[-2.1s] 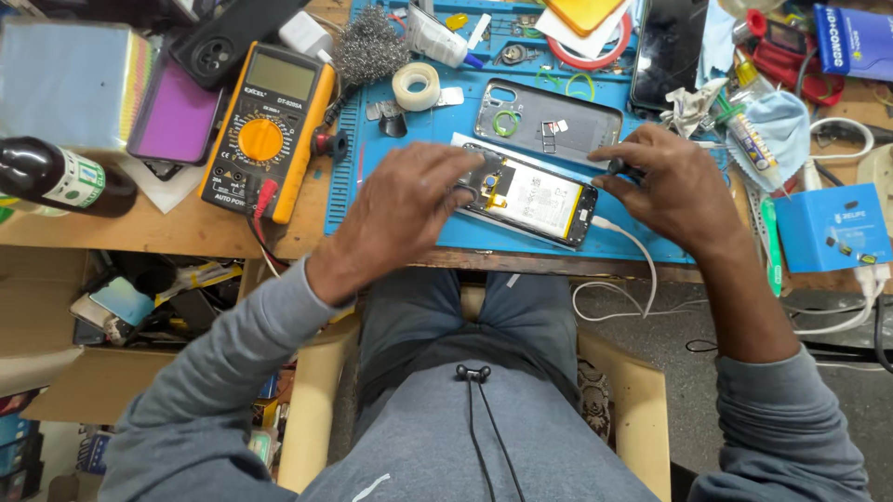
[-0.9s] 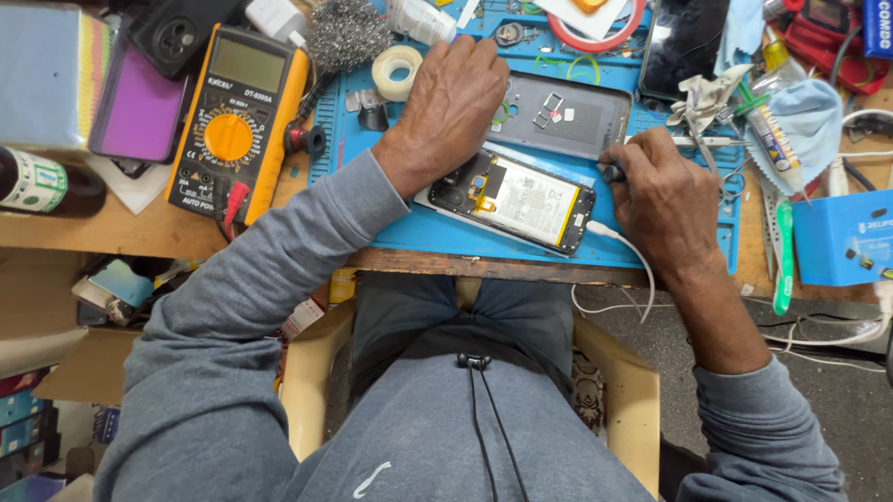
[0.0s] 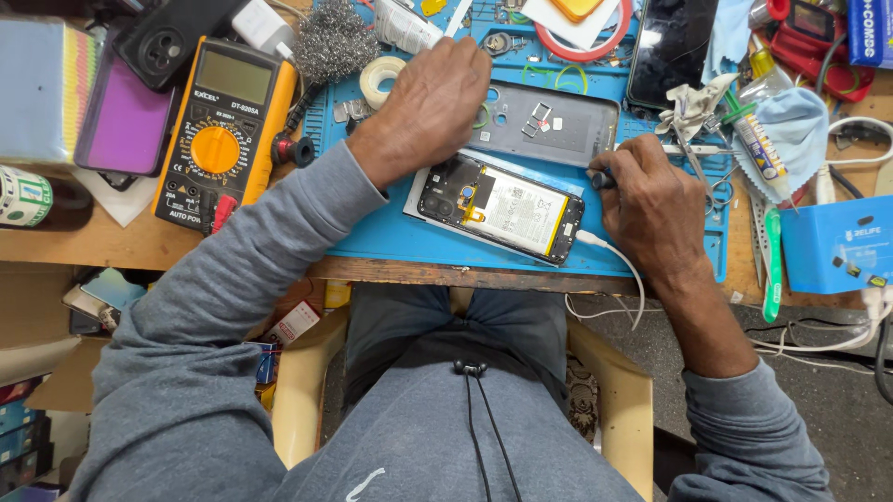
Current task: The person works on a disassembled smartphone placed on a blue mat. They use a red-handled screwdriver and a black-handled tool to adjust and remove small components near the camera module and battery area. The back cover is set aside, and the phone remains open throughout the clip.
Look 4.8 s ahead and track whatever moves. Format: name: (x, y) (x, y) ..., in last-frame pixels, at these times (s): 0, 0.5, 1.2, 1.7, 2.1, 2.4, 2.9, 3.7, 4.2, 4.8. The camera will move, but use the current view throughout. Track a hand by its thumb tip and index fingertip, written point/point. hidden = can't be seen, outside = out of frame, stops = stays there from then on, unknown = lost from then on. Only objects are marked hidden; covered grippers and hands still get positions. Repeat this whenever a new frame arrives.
black and silver precision screwdriver: (600, 179) (713, 226) (698, 83) (610, 27) (631, 48) (560, 156) (556, 173) (546, 177) (494, 151) (491, 155)
dark phone back cover: (547, 125) (654, 147) (615, 153) stops
small bunch of green rubber bands: (483, 116) (470, 101) (451, 78) stops
left hand: (455, 94)/(467, 76) (482, 14)/(509, 4) (414, 79)/(442, 70) (402, 191)/(406, 156) (407, 196)/(412, 163) (439, 220)/(438, 181) (444, 229)/(437, 182) (453, 242)/(458, 188) (437, 221)/(424, 172) (437, 230)/(435, 182)
right hand: (608, 179)/(598, 167) (708, 224)/(704, 210) (671, 74)/(659, 81) (573, 45)/(593, 33) (583, 73)/(630, 28) (537, 175)/(602, 118) (538, 176)/(602, 144) (525, 176)/(579, 146) (462, 156)/(471, 104) (464, 163)/(472, 113)

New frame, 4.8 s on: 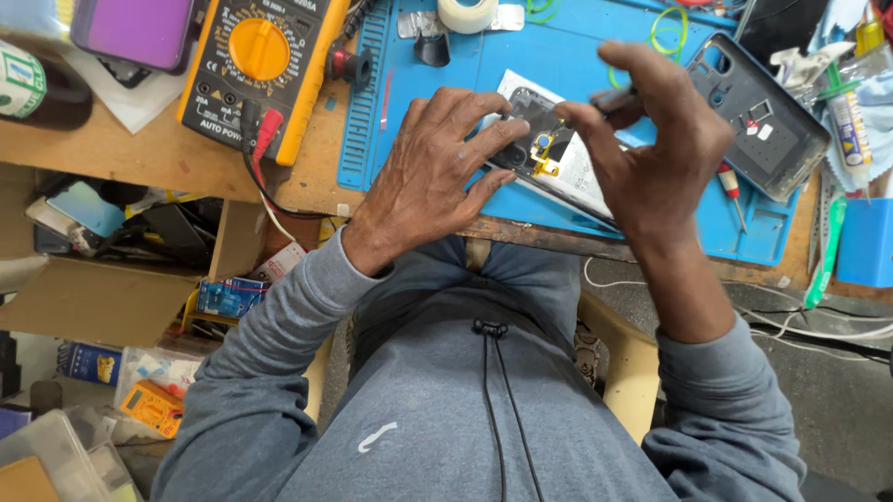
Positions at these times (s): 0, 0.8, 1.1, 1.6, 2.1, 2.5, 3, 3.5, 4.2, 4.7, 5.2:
black and silver precision screwdriver: (611, 102) (599, 93) outside outside (742, 49) (647, 149) (639, 151) (617, 149) (595, 127) (601, 124) (571, 133)
left hand: (509, 181)/(521, 126) (521, 173)/(533, 127) (530, 186)/(556, 141) (521, 176)/(543, 140) (523, 172)/(538, 146) (533, 152)/(557, 129) (520, 150)/(537, 113) (501, 174)/(515, 143) (462, 166)/(482, 130) (467, 178)/(504, 146) (456, 184)/(499, 150)
right hand: (568, 107)/(611, 46) (564, 109)/(603, 55) (762, 6)/outside outside (711, 79)/(821, 12) (630, 136)/(715, 110) (624, 141)/(704, 118) (586, 146)/(642, 105) (558, 134)/(595, 81) (557, 139)/(600, 79) (538, 145)/(573, 73)

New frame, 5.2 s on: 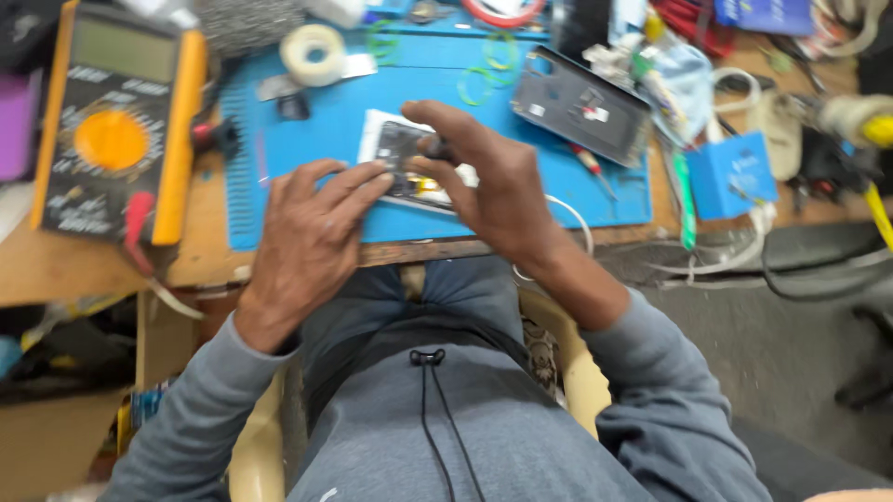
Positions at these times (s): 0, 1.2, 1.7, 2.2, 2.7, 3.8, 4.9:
black and silver precision screwdriver: (433, 146) (635, 159) (621, 180) (619, 196) (729, 84) (628, 68) (715, 294)
dark phone back cover: (580, 106) (580, 106) (589, 104) (574, 125) (559, 134) stops
left hand: (355, 217)/(385, 177) (358, 214)/(383, 176) (357, 213)/(382, 176) (366, 215)/(386, 176) (365, 217)/(384, 177) (377, 200)/(376, 174) (498, 185)/(490, 186)
right hand: (412, 164)/(413, 96) (616, 165)/(633, 145) (610, 172)/(621, 168) (616, 185)/(621, 183) (759, 43)/(671, 81) (608, 75)/(626, 55) (710, 298)/(721, 292)

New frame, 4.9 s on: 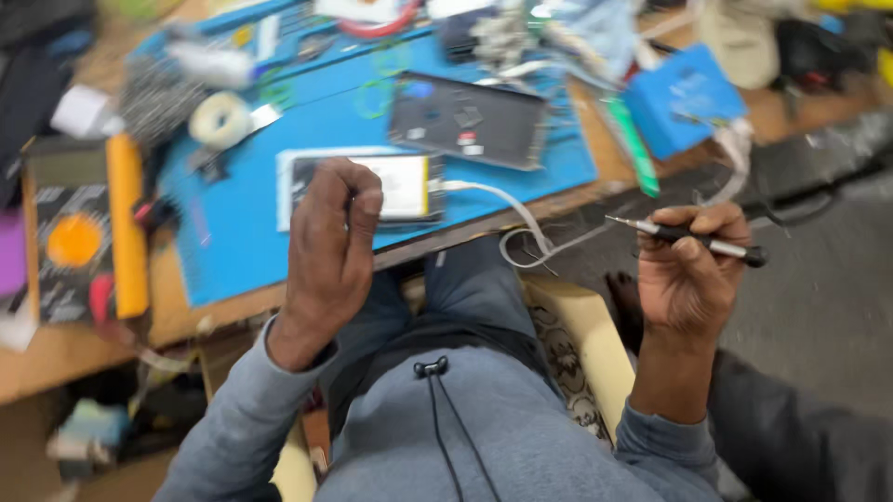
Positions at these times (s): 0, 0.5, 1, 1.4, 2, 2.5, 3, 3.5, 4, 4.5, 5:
black and silver precision screwdriver: (691, 238) (756, 268) (706, 206) outside outside outside outside outside (449, 77) (409, 126) (412, 126)
left hand: (381, 191)/(375, 194) (567, 141)/(592, 139) (295, 195)/(290, 153) (275, 238)/(256, 208) (282, 251)/(259, 227) (293, 259)/(269, 234) (297, 264)/(272, 238) (299, 267)/(276, 242) (296, 244)/(277, 218) (307, 235)/(289, 214) (309, 236)/(291, 216)
right hand: (685, 245)/(698, 234) (742, 265)/(765, 257) (718, 211)/(725, 187) (499, 23)/(507, 10) outside outside outside outside (448, 65)/(462, 44) (383, 145)/(430, 74) (384, 130)/(438, 66)

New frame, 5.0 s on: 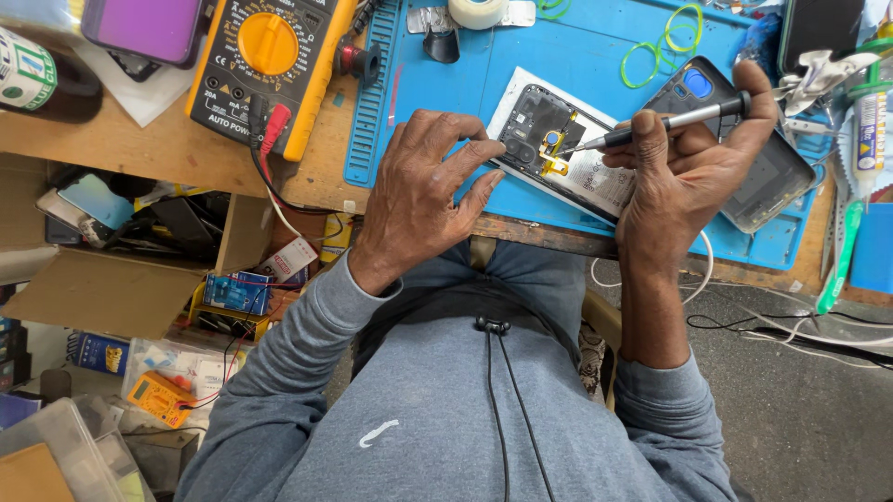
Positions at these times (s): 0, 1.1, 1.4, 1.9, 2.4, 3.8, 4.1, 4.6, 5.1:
black and silver precision screwdriver: (663, 124) (656, 96) (635, 103) (643, 112) (646, 127) (667, 125) (609, 117) (585, 121) (638, 135)
left hand: (499, 179)/(495, 149) (516, 153)/(518, 122) (535, 152)/(529, 135) (539, 156)/(529, 140) (542, 160)/(521, 147) (475, 103)/(480, 90) (476, 98)/(474, 85) (475, 98)/(476, 85) (477, 123)/(485, 98)
right hand: (639, 114)/(736, 78) (644, 78)/(729, 43) (622, 86)/(702, 49) (621, 104)/(720, 66) (616, 128)/(736, 95) (629, 116)/(786, 95) (572, 111)/(711, 85) (541, 120)/(663, 90) (587, 131)/(738, 109)

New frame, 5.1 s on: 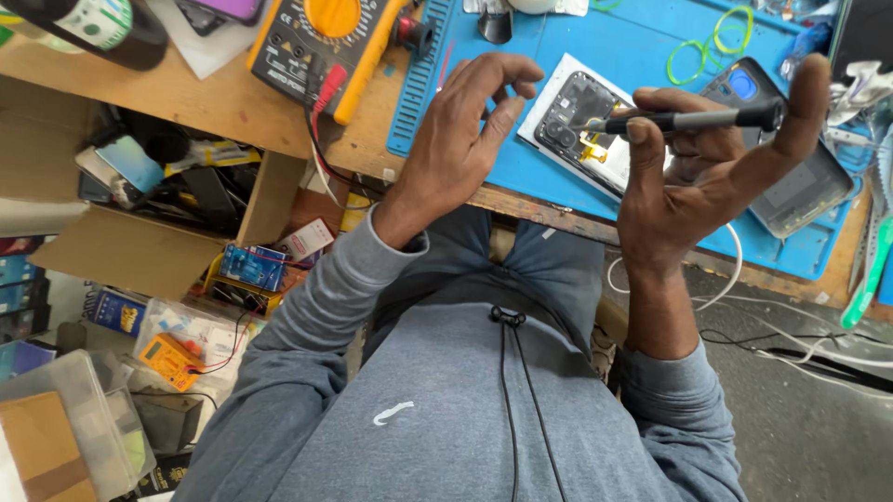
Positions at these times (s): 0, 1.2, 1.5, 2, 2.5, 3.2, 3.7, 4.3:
black and silver precision screwdriver: (684, 121) (606, 110) (613, 102) (598, 113) (592, 116) (606, 107) (802, 186) (829, 236)
left hand: (520, 105)/(530, 80) (513, 136)/(558, 120) (511, 140)/(557, 119) (534, 147)/(570, 126) (529, 143)/(567, 127) (529, 142)/(567, 126) (501, 165)/(542, 142) (498, 168)/(540, 139)
right hand: (630, 118)/(790, 96) (565, 120)/(603, 61) (571, 116)/(608, 57) (566, 128)/(596, 77) (562, 125)/(600, 67) (565, 116)/(625, 56) (777, 185)/outside (856, 251)/(863, 245)

